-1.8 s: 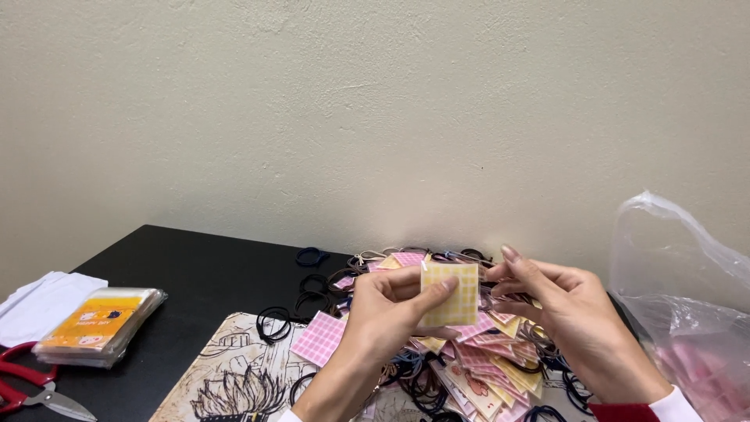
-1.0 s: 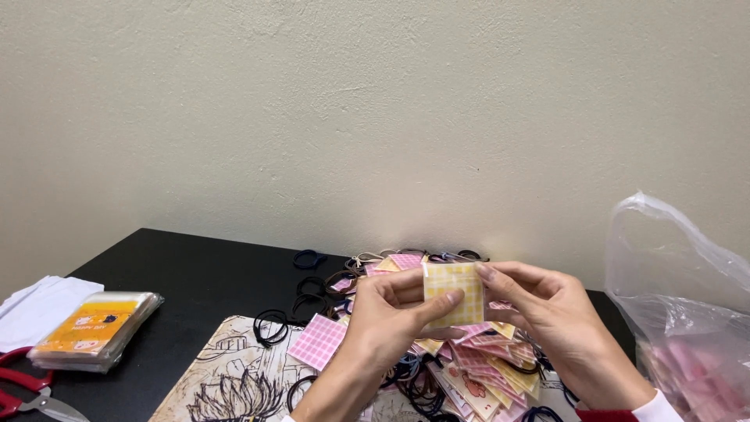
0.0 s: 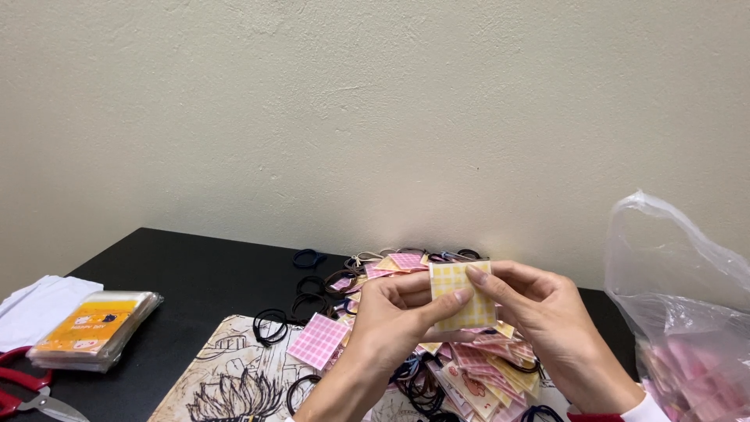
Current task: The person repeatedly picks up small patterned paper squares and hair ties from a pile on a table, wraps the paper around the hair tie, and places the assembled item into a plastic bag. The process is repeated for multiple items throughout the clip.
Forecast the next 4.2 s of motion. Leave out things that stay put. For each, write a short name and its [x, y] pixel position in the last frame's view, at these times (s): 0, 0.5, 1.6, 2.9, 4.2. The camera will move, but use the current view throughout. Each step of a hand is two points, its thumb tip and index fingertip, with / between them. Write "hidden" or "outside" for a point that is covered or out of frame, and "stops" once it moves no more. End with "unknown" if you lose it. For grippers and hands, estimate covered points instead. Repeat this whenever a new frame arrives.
yellow plaid packet: [463, 294] [445, 297] outside hidden hidden
pink plaid packet: hidden hidden [460, 318] [460, 318] [477, 339]
left hand: [468, 294]/[473, 277] [462, 284]/[459, 277] [445, 266]/[463, 280] [459, 349]/[455, 307] [460, 379]/[475, 359]
right hand: [473, 273]/[460, 275] [475, 285]/[464, 282] outside [683, 304]/[705, 329] outside

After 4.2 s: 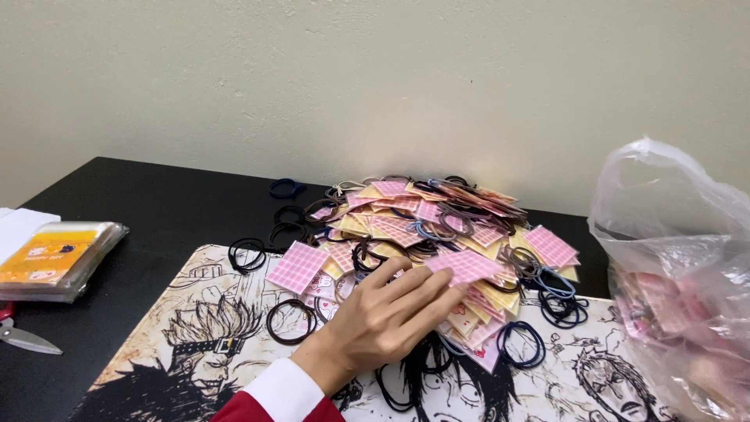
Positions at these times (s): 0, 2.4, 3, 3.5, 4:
pink plaid packet: [465, 267] [463, 276] [438, 301] [449, 287] [455, 281]
left hand: [447, 306]/[463, 286] [434, 284]/[452, 274] [444, 295]/[443, 297] [459, 283]/[465, 297] [472, 306]/[470, 296]
right hand: [516, 414]/[514, 380] outside [457, 305]/[442, 269] [457, 307]/[451, 272] [476, 290]/[460, 272]

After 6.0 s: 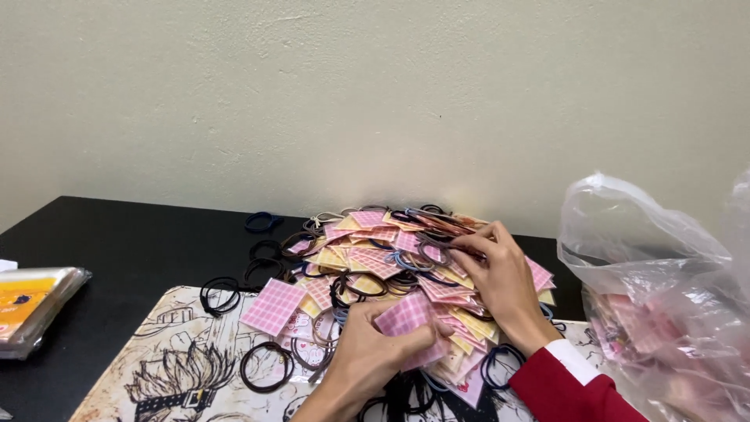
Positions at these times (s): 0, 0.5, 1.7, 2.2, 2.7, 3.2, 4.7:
pink plaid packet: [411, 328] [401, 322] [401, 313] [404, 288] [408, 291] [402, 283] [445, 271]
dark brown hair tie: hidden [487, 284] [496, 361] stops
light pink hair tie: hidden hidden [507, 216] [453, 272] [462, 263] [450, 277] hidden
left hand: [437, 338]/[442, 321] [437, 321]/[440, 307] [441, 314]/[435, 299] [443, 300]/[430, 264] [453, 308]/[443, 271] [451, 294]/[444, 268] [444, 280]/[434, 249]
right hand: [453, 257]/[456, 244] [501, 251]/[486, 256] [495, 248]/[493, 229] [441, 287]/[440, 269] [445, 281]/[446, 271] [428, 295]/[419, 280] [434, 317]/[414, 292]

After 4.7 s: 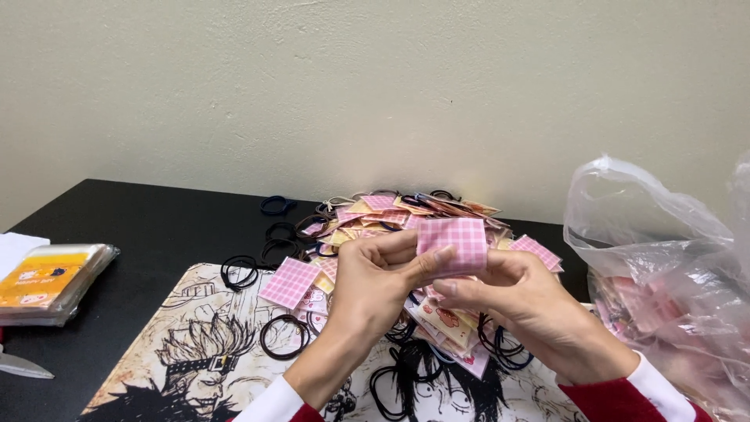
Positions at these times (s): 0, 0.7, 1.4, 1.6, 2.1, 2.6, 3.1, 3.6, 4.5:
pink plaid packet: [452, 246] [454, 247] [446, 268] [438, 253] [449, 253] [450, 254] [440, 273] [568, 220] hidden
left hand: [452, 253]/[442, 227] [455, 257]/[449, 230] [448, 257]/[448, 243] [440, 249]/[439, 232] [452, 259]/[454, 232] [444, 243]/[456, 235] [451, 255]/[454, 254] [432, 226]/[448, 226] [408, 323]/[415, 303]
right hand: [442, 288]/[423, 267] [444, 280]/[424, 263] [471, 249]/[463, 225] [486, 230]/[471, 231] [483, 235]/[475, 229] [483, 235]/[478, 226] [467, 255]/[459, 253] [584, 204]/[579, 199] [529, 266]/[529, 266]

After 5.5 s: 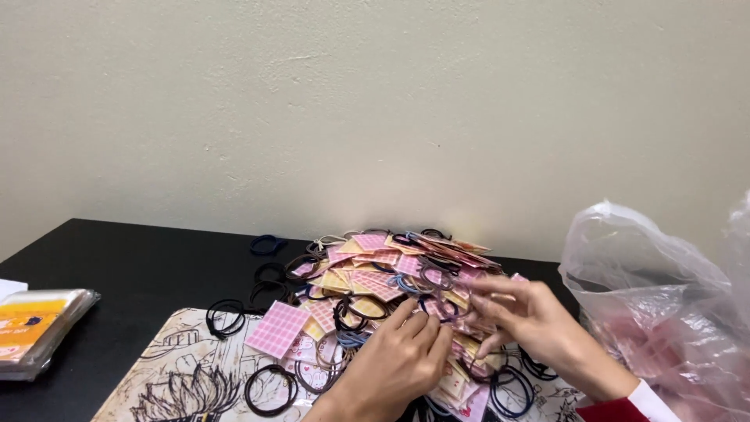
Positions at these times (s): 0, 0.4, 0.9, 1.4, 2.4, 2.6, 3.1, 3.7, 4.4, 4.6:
purple hair tie: [439, 308] [437, 308] [435, 302] [440, 304] [453, 308] [465, 320] [472, 297] [454, 330] [467, 297] [467, 296]
salmon-pink checked packet: hidden hidden hidden hidden [431, 314] [441, 313] [444, 319] [443, 334] [418, 319] [417, 326]
white and pink cartoon packet: hidden hidden [436, 321] [449, 324] [426, 394] stops
left hand: [435, 356]/[451, 324] [425, 353]/[459, 317] [386, 307]/[430, 275] [437, 297]/[416, 251] [438, 293]/[441, 291] [448, 305]/[445, 289] [444, 322]/[437, 278] [436, 332]/[429, 260] [445, 330]/[416, 266] [438, 324]/[442, 324]
right hand: [473, 304]/[457, 279] [458, 312]/[459, 319] [464, 308]/[481, 306] [458, 356]/[460, 333] [452, 307]/[444, 287] [456, 308]/[446, 287] [458, 313]/[449, 288] [452, 337]/[440, 300] [459, 316]/[446, 290] [455, 309]/[441, 294]

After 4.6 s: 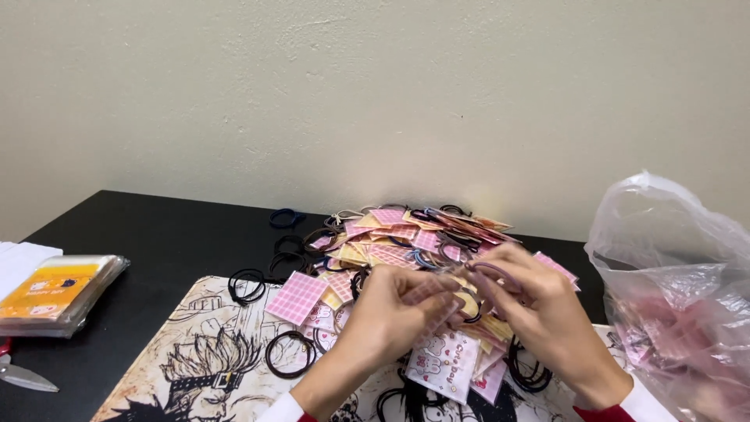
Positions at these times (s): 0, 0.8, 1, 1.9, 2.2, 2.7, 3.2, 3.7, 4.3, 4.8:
purple hair tie: [489, 272] [483, 283] [483, 283] [487, 276] [476, 281] [467, 296] [472, 303] hidden hidden hidden
salmon-pink checked packet: [436, 300] [446, 303] [441, 302] [448, 296] [442, 296] [436, 299] [443, 304] [454, 285] [458, 273] [470, 278]
left hand: [458, 299]/[462, 299] [473, 303]/[475, 308] [472, 309]/[471, 316] [482, 313]/[480, 302] [473, 308]/[477, 289] [469, 309]/[476, 294] [477, 317]/[479, 284] [469, 292]/[463, 266] [463, 271]/[463, 257] [473, 287]/[476, 271]
right hand: [475, 284]/[461, 270] [468, 285]/[465, 273] [466, 285]/[462, 271] [474, 287]/[467, 278] [464, 294]/[453, 284] [467, 323]/[434, 297] [456, 332]/[436, 308] [481, 268]/[460, 264] [477, 272]/[448, 267] [472, 283]/[442, 279]

